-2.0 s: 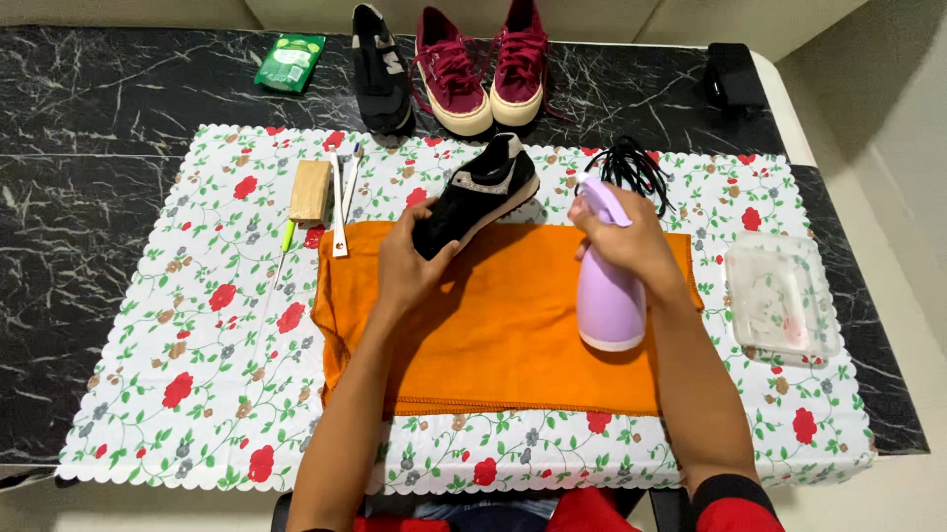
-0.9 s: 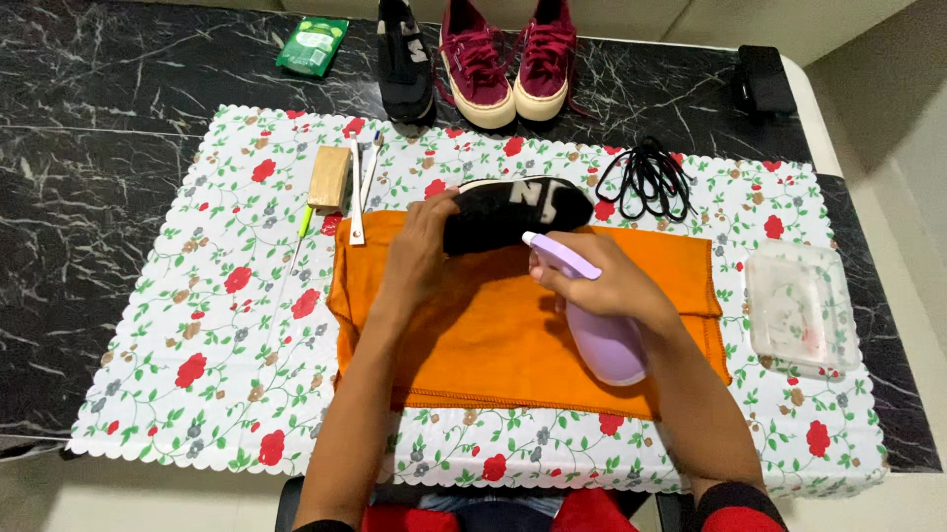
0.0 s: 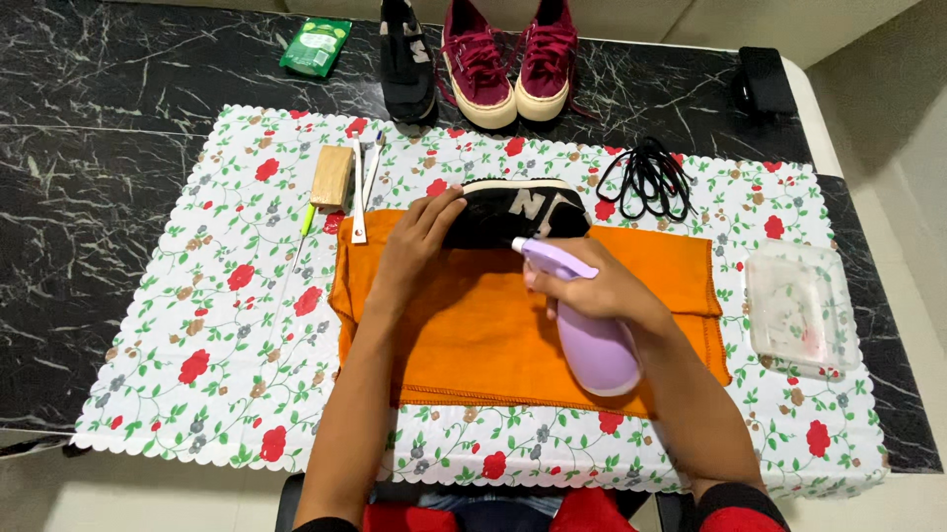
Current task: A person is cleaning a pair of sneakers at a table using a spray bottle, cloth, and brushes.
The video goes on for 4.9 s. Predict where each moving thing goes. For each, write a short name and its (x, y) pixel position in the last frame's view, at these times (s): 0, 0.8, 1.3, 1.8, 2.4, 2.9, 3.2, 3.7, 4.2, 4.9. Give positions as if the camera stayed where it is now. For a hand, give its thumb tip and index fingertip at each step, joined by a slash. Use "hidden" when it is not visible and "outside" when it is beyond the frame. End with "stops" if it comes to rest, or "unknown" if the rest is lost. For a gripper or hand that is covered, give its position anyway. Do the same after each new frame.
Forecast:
black sneaker: (513, 213) (495, 205) (496, 202) (499, 201) (503, 200) (508, 201) (494, 209) (494, 209) (520, 205) (509, 189)
purple spray bottle: (593, 337) (614, 314) (626, 292) (630, 282) (631, 283) (644, 246) stops
left hand: (455, 226)/(465, 199) (472, 260)/(440, 181) (470, 254)/(452, 202) (465, 239)/(460, 207) (469, 229)/(466, 210) (472, 227)/(474, 211) (409, 215)/(411, 178) (440, 226)/(445, 232) (480, 230)/(476, 222) (487, 238)/(466, 186)
right hand: (525, 281)/(531, 285) (543, 266)/(556, 269) (568, 243)/(573, 248) (587, 225)/(584, 227) (585, 222)/(585, 225) (633, 180)/(628, 165) (635, 204)/(643, 174) (546, 253)/(565, 222) (497, 283)/(505, 260) (534, 255)/(524, 227)

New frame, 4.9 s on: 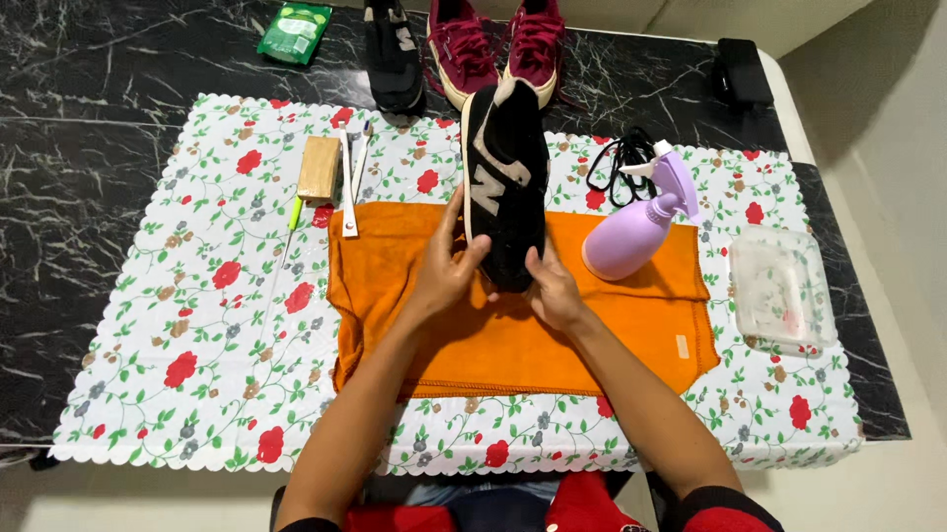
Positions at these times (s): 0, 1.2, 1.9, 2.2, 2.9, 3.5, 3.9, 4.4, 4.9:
black sneaker: (506, 180) (383, 124) (332, 47) (340, 30) (338, 38) stops
wooden scrub brush: (318, 168) (318, 168) (318, 168) (318, 168) (316, 160) (314, 153) (289, 151) (276, 156) (259, 169)
left hand: (485, 231)/(461, 178) (367, 188)/(353, 161) (310, 82)/(298, 57) (320, 65)/(313, 43) (333, 109)/(328, 101) (333, 183)/(325, 184) (321, 192)/(298, 179) (272, 184)/(251, 163) (284, 210)/(273, 204)
right hand: (530, 246)/(518, 219) (417, 201)/(430, 165) (324, 81)/(361, 81) (333, 81)/(375, 64) (392, 161)/(387, 150) (453, 256)/(449, 247) (444, 264)/(441, 260) (339, 240)/(334, 233) (312, 201)/(296, 180)

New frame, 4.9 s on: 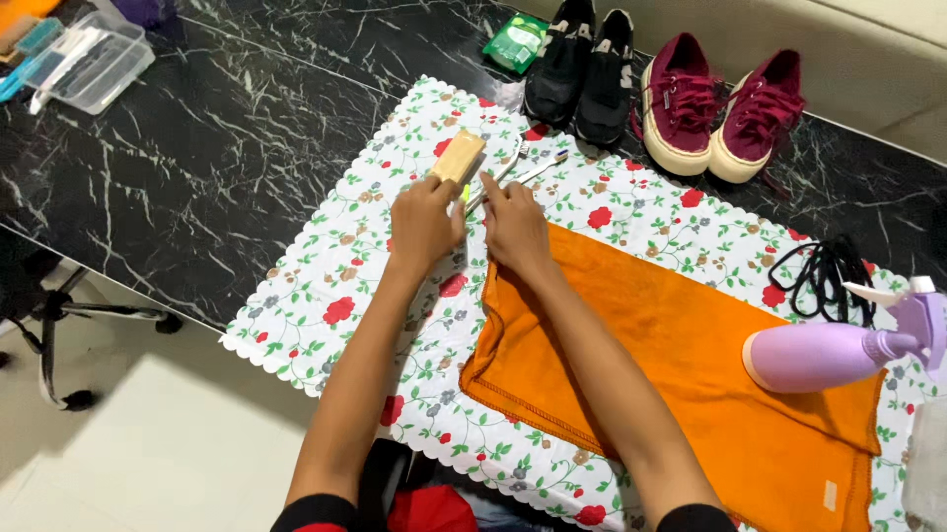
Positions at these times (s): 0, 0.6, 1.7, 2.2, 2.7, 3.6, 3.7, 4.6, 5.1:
purple spray bottle: (829, 355) (829, 355) (829, 355) (829, 355) (821, 318) (827, 256) (873, 278) outside outside
orange cloth: (670, 381) (670, 381) (670, 381) (670, 381) (644, 369) (635, 366) (632, 364) (626, 370) (626, 370)
long white toothbrush: (499, 176) (499, 182) (517, 193) stops
white toothbrush with dark bristles: (531, 173) (545, 167) (511, 195) stops
thin green-handled brush: (465, 197) (457, 193) (453, 214) stops
left hand: (463, 204)/(458, 196) (473, 221)/(469, 206) (534, 248)/(499, 232) (490, 278)/(498, 238) (699, 372)/(688, 335) (738, 389)/(741, 335) (794, 415)/(782, 368) (827, 452)/(818, 414) (779, 382)/(772, 362)
right hand: (494, 206)/(487, 181) (496, 177)/(506, 178) (614, 332)/(623, 313) (736, 364)/(740, 384) (771, 340)/(867, 329) (788, 266)/(893, 251) (842, 282)/outside outside (779, 257)/(899, 249)

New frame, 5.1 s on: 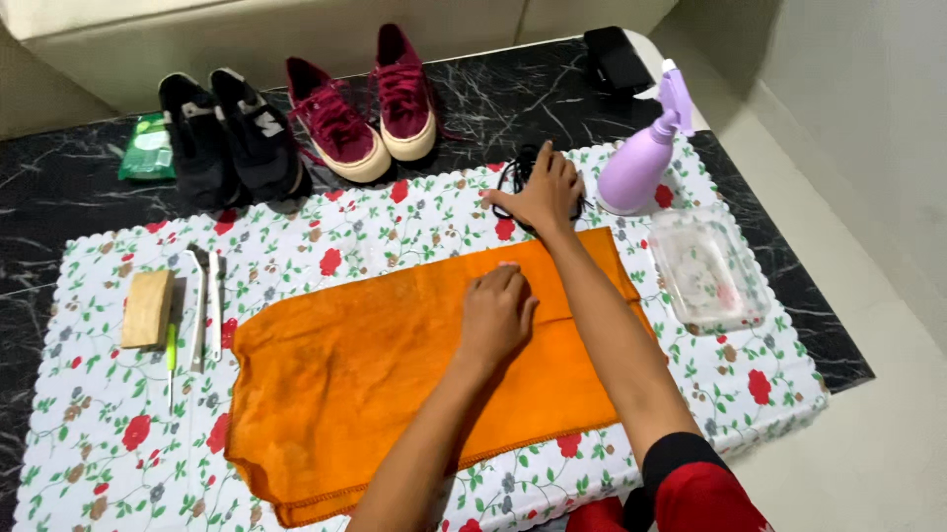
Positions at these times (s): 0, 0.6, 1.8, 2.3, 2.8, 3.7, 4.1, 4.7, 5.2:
orange cloth: (436, 366) (436, 366) (436, 366) (436, 366) (454, 352) (449, 338) (449, 341) (460, 342) (469, 340)
bunch of black shoelaces: (521, 180) (475, 213) (515, 144) (531, 146) stops
left hand: (535, 299)/(523, 286) (514, 285)/(508, 274) (512, 212)/(512, 159) (514, 234)/(516, 223) (288, 332)/(251, 329) (253, 293)/(242, 285) (335, 357)/(309, 324) (257, 403)/(249, 409) (300, 419)/(283, 430)
right hand: (474, 201)/(547, 140) (499, 217)/(476, 198) (534, 157)/(537, 152) (525, 211)/(534, 186) (561, 257)/(571, 228) (576, 228)/(585, 222) (464, 328)/(482, 267) (329, 471)/(315, 395) (364, 353)/(362, 312)

